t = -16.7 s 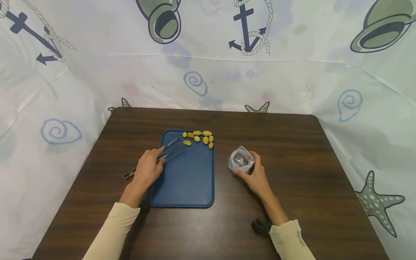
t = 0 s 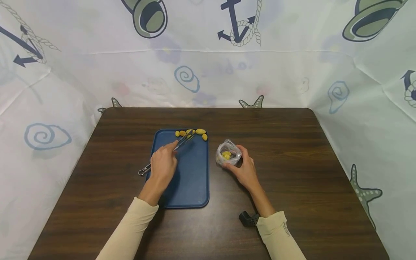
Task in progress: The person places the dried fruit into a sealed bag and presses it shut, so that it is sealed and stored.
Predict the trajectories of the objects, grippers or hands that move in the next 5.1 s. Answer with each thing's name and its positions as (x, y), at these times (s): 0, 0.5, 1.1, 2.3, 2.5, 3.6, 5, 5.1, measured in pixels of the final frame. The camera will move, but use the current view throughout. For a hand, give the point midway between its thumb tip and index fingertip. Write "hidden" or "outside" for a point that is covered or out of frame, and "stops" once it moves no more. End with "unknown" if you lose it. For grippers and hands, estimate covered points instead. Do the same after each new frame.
metal tongs: (168, 152) (178, 152) (189, 154) (185, 155) (183, 151) (182, 148) (193, 157) (194, 158)
yellow dried fruit: (190, 135) (203, 133) (214, 136) hidden hidden hidden hidden hidden
yellow dried fruit: (205, 137) (205, 137) (205, 137) (205, 137) (205, 137) (204, 135) (218, 142) (221, 142)
left hand: (170, 145) (181, 145) (195, 148) (190, 148) (187, 145) (185, 141) (197, 151) (199, 151)

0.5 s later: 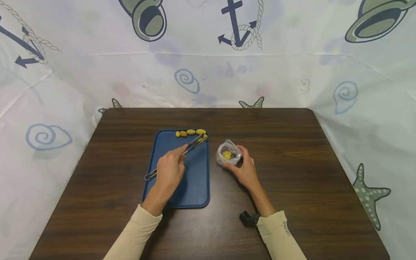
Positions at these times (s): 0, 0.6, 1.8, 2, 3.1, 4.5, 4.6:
metal tongs: (177, 157) (188, 159) (185, 159) (182, 156) (182, 151) (192, 163) (193, 163)
yellow dried fruit: (202, 139) (213, 143) hidden hidden hidden hidden hidden
yellow dried fruit: (205, 136) (205, 136) (205, 136) (205, 136) (204, 137) (218, 145) (220, 145)
left hand: (181, 150) (194, 153) (189, 152) (186, 150) (184, 145) (196, 156) (198, 156)

